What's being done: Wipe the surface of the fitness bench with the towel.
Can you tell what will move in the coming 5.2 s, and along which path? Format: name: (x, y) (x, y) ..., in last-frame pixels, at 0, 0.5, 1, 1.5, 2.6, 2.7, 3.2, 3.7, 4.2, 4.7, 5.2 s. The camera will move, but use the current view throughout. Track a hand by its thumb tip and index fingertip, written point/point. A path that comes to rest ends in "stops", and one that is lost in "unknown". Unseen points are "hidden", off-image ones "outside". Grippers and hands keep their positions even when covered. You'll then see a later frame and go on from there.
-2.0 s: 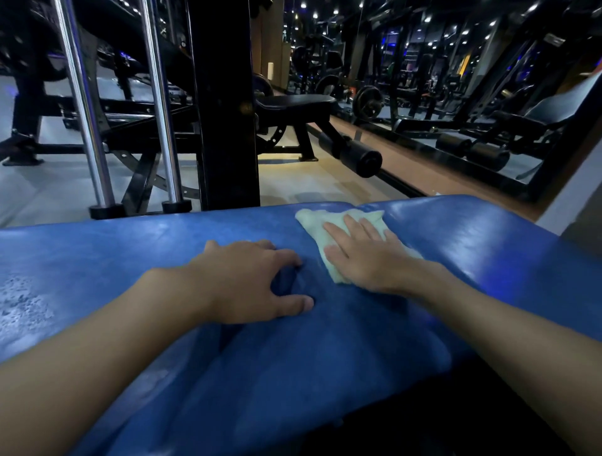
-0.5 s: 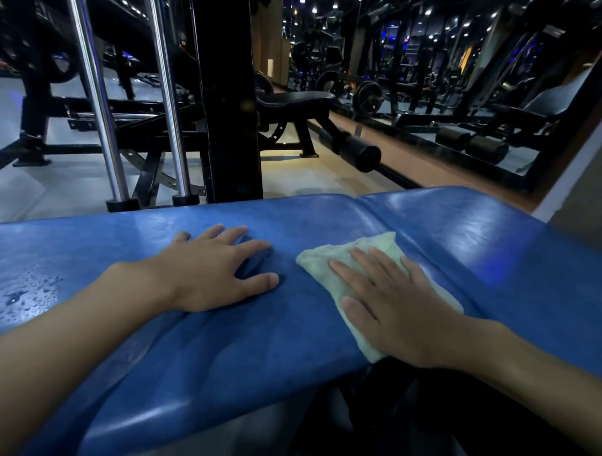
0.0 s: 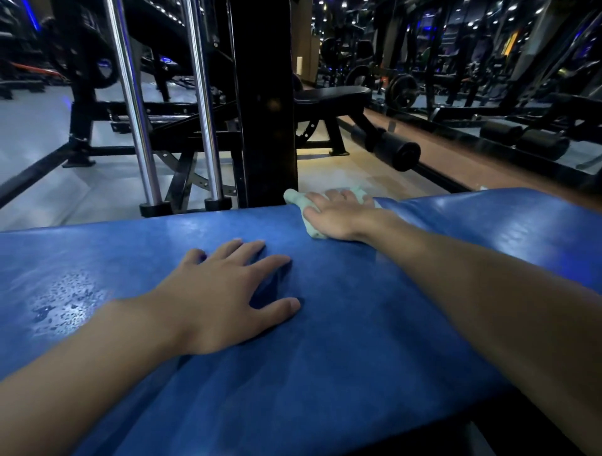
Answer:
light green towel: (329, 211) (380, 292) (342, 249) (330, 236) (305, 229) (315, 255) (370, 346) (380, 304) (323, 402) (277, 285) (262, 229)
left hand: (297, 301)/(293, 250) (274, 315)/(266, 268) (281, 319)/(273, 272) (282, 318)/(274, 273) (249, 310)/(244, 271) (244, 308)/(243, 270) outside/(331, 341) (352, 296)/(340, 330) (292, 316)/(277, 283) (317, 297)/(306, 263) (294, 239)/(285, 214)
right hand: (310, 208)/(306, 193) (354, 301)/(337, 263) (319, 253)/(312, 225) (306, 240)/(301, 215) (279, 231)/(278, 209) (283, 260)/(279, 229) (387, 285)/(369, 258) (427, 276)/(421, 308) (420, 284)/(421, 306) (352, 272)/(337, 258) (347, 285)/(338, 246)

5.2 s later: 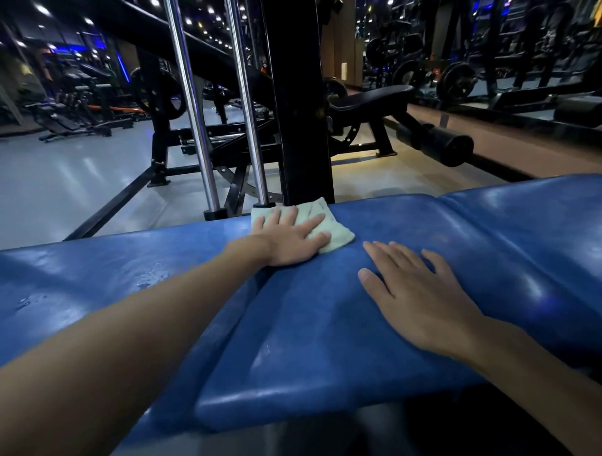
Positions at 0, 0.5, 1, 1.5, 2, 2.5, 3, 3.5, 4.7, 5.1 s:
light green towel: (299, 227) (306, 350) (282, 223) (281, 326) (264, 245) (257, 271) (243, 315) (243, 231) (231, 234) (189, 361)
left hand: (326, 233)/(320, 213) (359, 360)/(343, 295) (305, 223)/(299, 205) (327, 334)/(319, 278) (291, 247)/(288, 220) (289, 272)/(285, 240) (289, 310)/(278, 265) (270, 226)/(263, 210) (254, 232)/(248, 213) (231, 358)/(238, 291)
right hand: (367, 269)/(364, 238) (364, 257)/(358, 244) (352, 274)/(347, 246) (351, 275)/(347, 249) (322, 278)/(317, 251) (324, 278)/(317, 250) (304, 276)/(299, 251) (306, 280)/(298, 251) (286, 289)/(280, 258) (284, 287)/(283, 259)

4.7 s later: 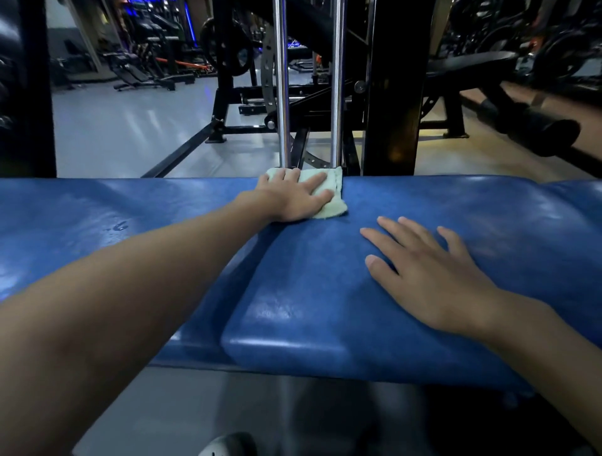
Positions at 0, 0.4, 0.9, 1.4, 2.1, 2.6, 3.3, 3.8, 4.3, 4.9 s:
light green towel: (304, 193) (277, 304) (289, 200) (263, 252) (261, 209) (241, 234) (252, 200) (223, 253) (233, 218) (204, 255)
left hand: (330, 193)/(322, 174) (324, 308)/(323, 246) (317, 199)/(312, 178) (298, 255)/(302, 216) (287, 208)/(286, 185) (271, 235)/(277, 204) (276, 200)/(277, 179) (257, 255)/(265, 215) (258, 217)/(263, 191) (240, 255)/(248, 217)
right hand: (373, 253)/(362, 222) (370, 251)/(365, 223) (350, 257)/(346, 224) (350, 257)/(348, 225) (310, 247)/(314, 217) (309, 246)/(314, 218) (299, 244)/(303, 217) (298, 243)/(304, 216) (283, 240)/(291, 212) (283, 239)/(290, 212)

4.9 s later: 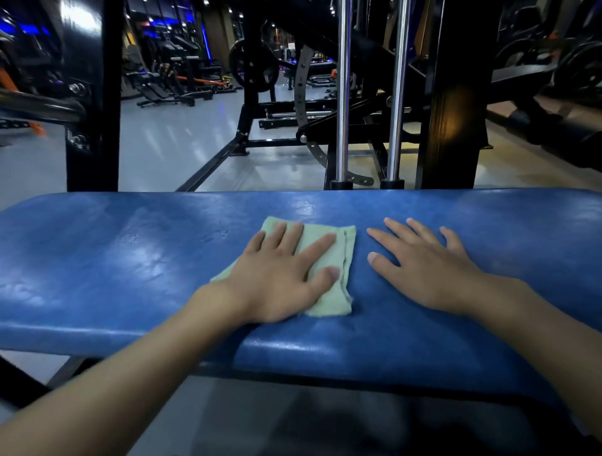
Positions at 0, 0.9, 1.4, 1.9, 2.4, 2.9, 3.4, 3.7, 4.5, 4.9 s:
light green towel: (294, 266) (293, 208) (264, 303) (284, 204) (262, 274) (272, 233) (265, 226) (237, 290) (258, 210) (211, 291)
left hand: (334, 267)/(332, 230) (316, 206)/(310, 188) (304, 306)/(308, 252) (310, 201)/(304, 184) (299, 277)/(299, 237) (298, 232)/(298, 206) (294, 225)/(292, 200) (273, 296)/(280, 246) (283, 207)/(279, 189) (246, 293)/(255, 249)
right hand: (371, 252)/(368, 225) (357, 250)/(353, 222) (347, 245)/(346, 225) (342, 248)/(339, 222) (338, 250)/(339, 223) (318, 249)/(324, 219) (319, 249)/(323, 220) (316, 248)/(322, 220) (309, 249)/(309, 222) (310, 249)/(311, 224)

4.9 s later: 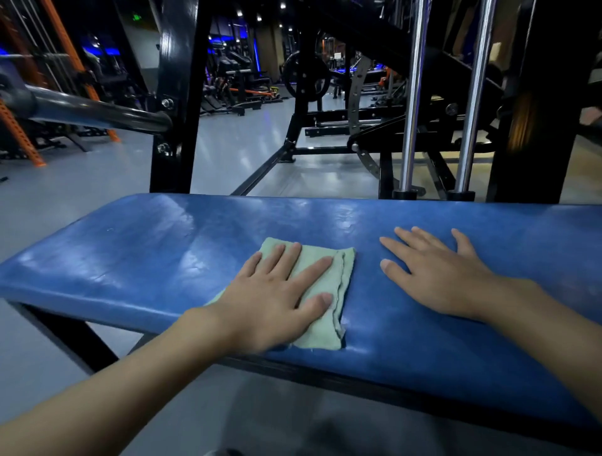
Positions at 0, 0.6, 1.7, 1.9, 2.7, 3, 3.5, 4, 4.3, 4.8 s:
light green towel: (293, 291) (315, 213) (299, 228) (308, 208) (273, 261) (299, 209) (261, 264) (271, 238) (286, 208) (217, 289)
left hand: (328, 296)/(330, 253) (342, 206)/(334, 192) (326, 223)/(325, 204) (332, 202)/(329, 191) (308, 264)/(310, 230) (324, 204)/(319, 192) (295, 266)/(299, 232) (298, 237)/(301, 214) (308, 200)/(308, 190) (245, 291)/(267, 248)
right hand: (384, 257)/(382, 233) (369, 258)/(363, 233) (348, 255)/(350, 230) (347, 253)/(349, 228) (348, 253)/(350, 229) (349, 253)/(350, 228) (347, 252)/(349, 230) (316, 252)/(317, 228) (315, 251)/(316, 228) (305, 242)/(310, 220)

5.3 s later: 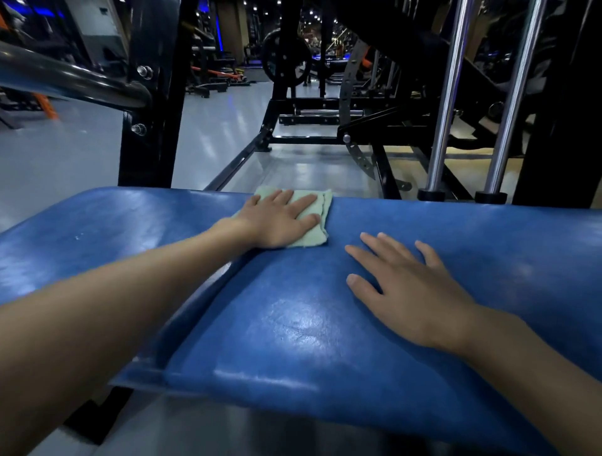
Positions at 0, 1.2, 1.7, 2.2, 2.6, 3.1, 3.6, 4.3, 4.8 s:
light green towel: (285, 217) (274, 211) (238, 286) (249, 240) (258, 210) (194, 316) (246, 213) (175, 306) (239, 206)
left hand: (316, 214)/(311, 194) (304, 207)/(299, 189) (281, 289)/(283, 241) (283, 239)/(283, 211) (287, 207)/(283, 188) (235, 321)/(251, 262) (274, 208)/(273, 189) (209, 308)/(237, 253) (265, 202)/(266, 186)
right hand: (351, 272)/(346, 239) (340, 266)/(337, 233) (339, 266)/(338, 235) (317, 266)/(317, 235) (318, 267)/(316, 233) (301, 256)/(304, 227) (294, 265)/(297, 233) (272, 259)/(279, 236) (273, 258)/(277, 234)

